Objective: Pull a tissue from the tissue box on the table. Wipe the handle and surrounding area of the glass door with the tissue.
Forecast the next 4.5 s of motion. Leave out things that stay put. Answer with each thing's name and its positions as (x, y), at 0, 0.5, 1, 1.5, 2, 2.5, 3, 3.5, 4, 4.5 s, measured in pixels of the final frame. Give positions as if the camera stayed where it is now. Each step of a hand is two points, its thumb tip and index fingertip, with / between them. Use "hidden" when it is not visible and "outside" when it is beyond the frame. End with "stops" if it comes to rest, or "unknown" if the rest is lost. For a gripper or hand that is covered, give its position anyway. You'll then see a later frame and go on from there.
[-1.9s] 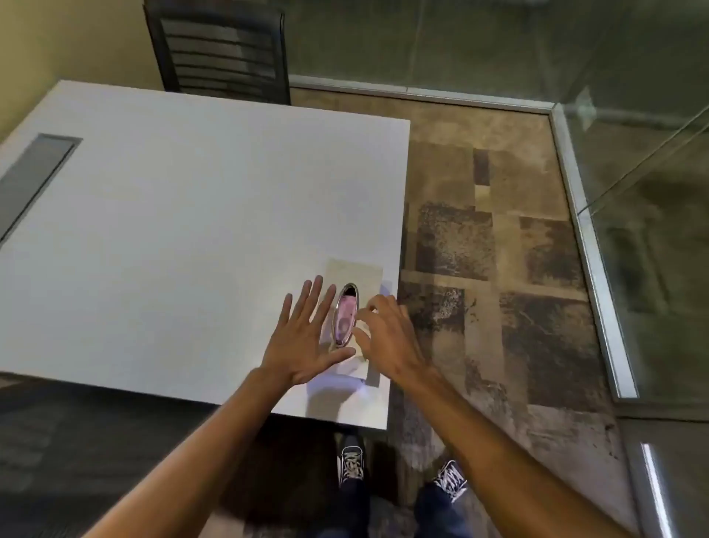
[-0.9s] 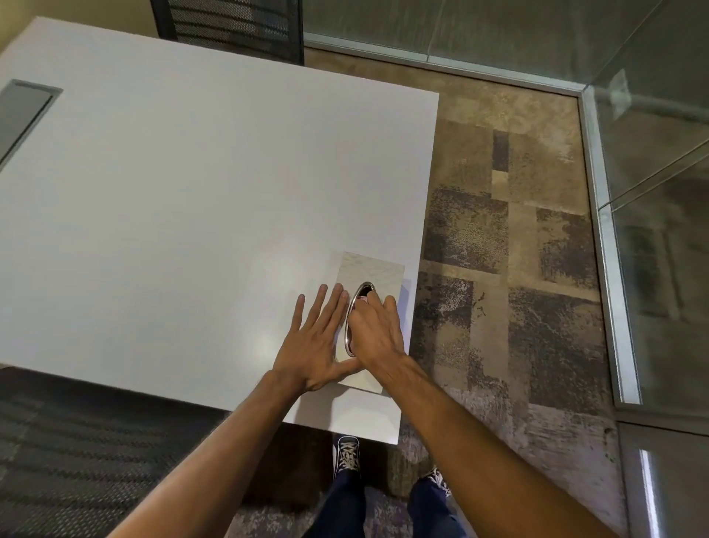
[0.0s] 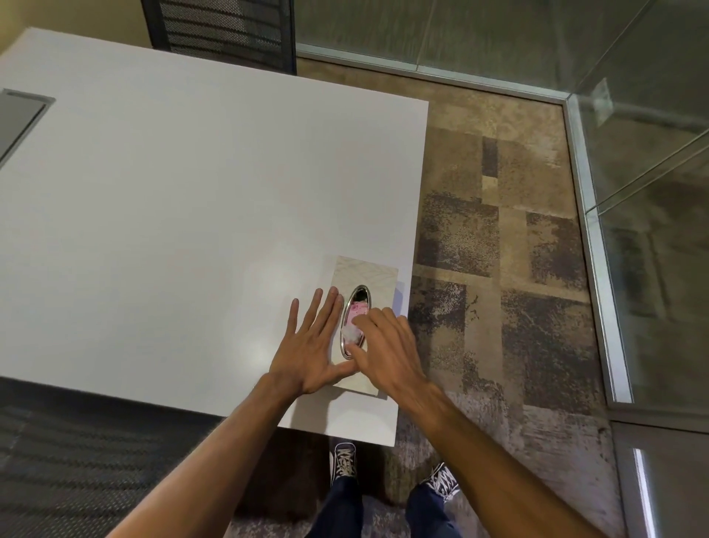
white paper tissue: (351, 332) (348, 328) (393, 322) (616, 398) outside outside outside hidden hidden hidden
left hand: (362, 356)/(339, 297) (363, 360)/(340, 296) (375, 360)/(349, 291) (556, 426)/(543, 313) outside outside outside outside outside outside
right hand: (353, 342)/(355, 324) (351, 328)/(351, 325) (408, 316)/(412, 316) (635, 394)/(665, 395) outside outside outside unknown

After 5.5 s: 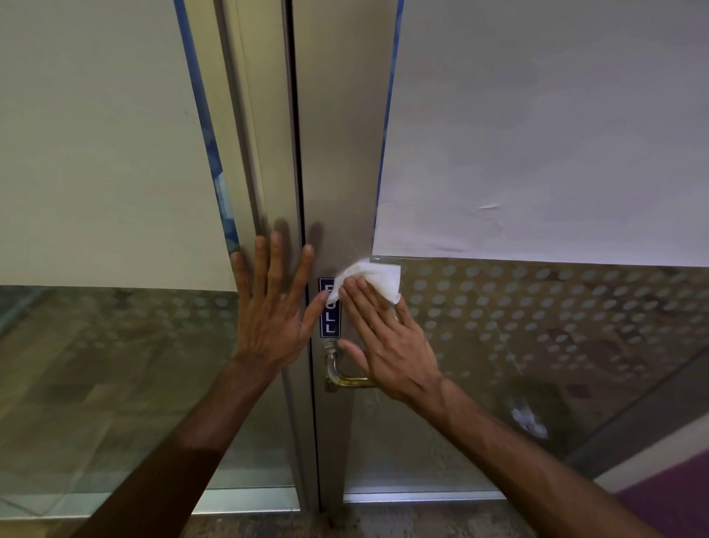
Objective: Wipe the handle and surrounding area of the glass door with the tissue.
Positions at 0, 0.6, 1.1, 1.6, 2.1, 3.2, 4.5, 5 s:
white paper tissue: (371, 278) (373, 295) (369, 306) (367, 315) (368, 314) (372, 287) (353, 305) (352, 316)
right hand: (341, 337)/(350, 287) (338, 345)/(354, 300) (330, 352)/(351, 308) (329, 357)/(350, 315) (329, 354)/(351, 314) (326, 331)/(353, 289) (357, 364)/(344, 311) (363, 368)/(347, 322)

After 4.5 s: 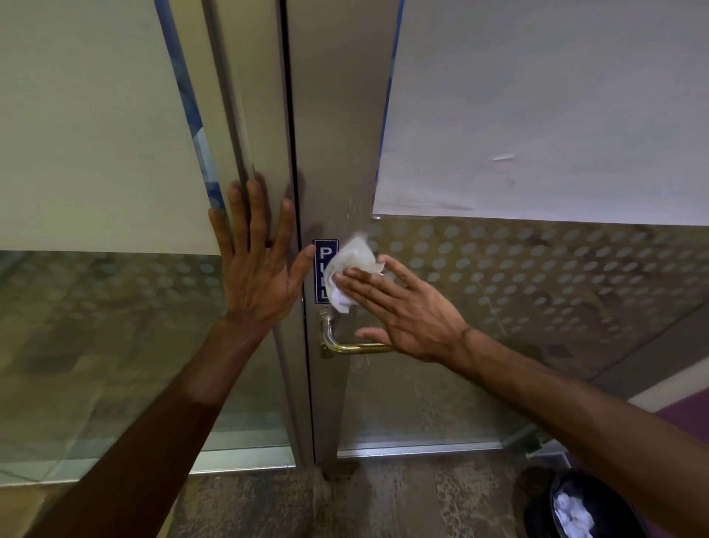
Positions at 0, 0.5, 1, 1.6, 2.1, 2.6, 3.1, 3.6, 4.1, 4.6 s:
white paper tissue: (350, 270) (349, 282) (348, 246) (346, 269) (334, 352) (329, 345) (345, 346) (369, 342) (323, 340) (349, 344)
left hand: (311, 242)/(280, 198) (316, 244)/(281, 197) (314, 242)/(282, 195) (317, 244)/(284, 195) (313, 268)/(280, 222) stops
right hand: (355, 331)/(340, 276) (361, 334)/(343, 287) (350, 315)/(343, 255) (373, 288)/(353, 283) (350, 337)/(339, 337) (355, 350)/(338, 343) (374, 349)/(352, 352) (392, 358)/(367, 346) (330, 341)/(341, 347) (373, 357)/(356, 347)

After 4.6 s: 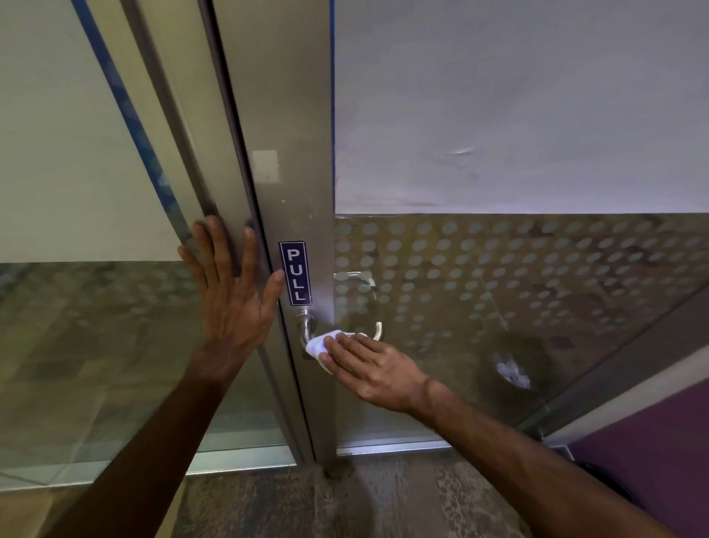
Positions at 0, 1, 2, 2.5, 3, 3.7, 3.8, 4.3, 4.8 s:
white paper tissue: (325, 345) (361, 332) (331, 343) (323, 347) (349, 350) (300, 344) (304, 346) (351, 355) (347, 352)
right hand: (349, 357)/(331, 347) (372, 329)/(369, 330) (332, 359)/(312, 343) (325, 368)/(325, 362) (374, 357)/(353, 349) (323, 356)/(309, 345) (335, 354)/(318, 343) (365, 338)/(362, 338) (367, 342)/(356, 339)

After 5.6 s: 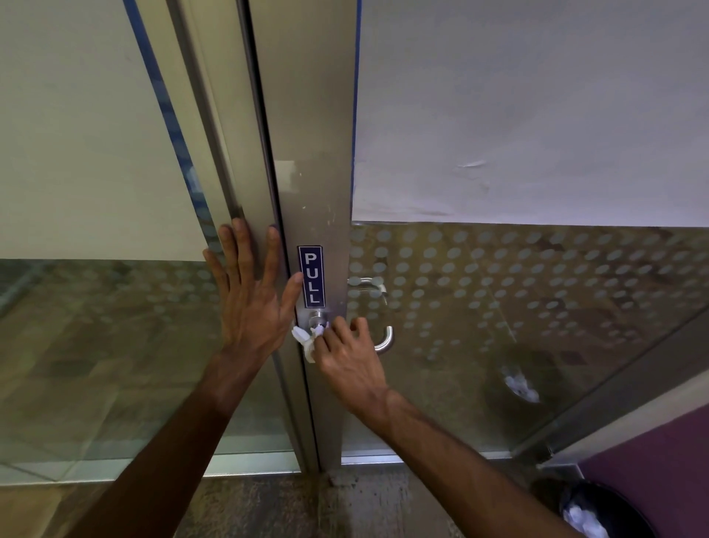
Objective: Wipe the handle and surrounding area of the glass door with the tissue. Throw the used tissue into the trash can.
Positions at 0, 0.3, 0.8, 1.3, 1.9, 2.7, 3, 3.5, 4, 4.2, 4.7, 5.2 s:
white paper tissue: (308, 338) (336, 349) (388, 340) (414, 377) (457, 445) outside outside outside outside outside (667, 537) (627, 536)
left hand: (298, 268)/(264, 225) (299, 269)/(266, 225) (296, 269)/(265, 225) (359, 343)/(355, 322) (444, 460)/(452, 444) (514, 535)/(518, 531) (542, 531)/outside outside outside/(696, 488) outside/(683, 486) (661, 530)/(642, 493) (638, 527)/(622, 494)
right hand: (327, 337)/(326, 342) (365, 352)/(357, 346) (416, 345)/(405, 336) (427, 377)/(424, 368) (481, 443)/(478, 436) outside outside outside outside outside outside outside/(634, 534)

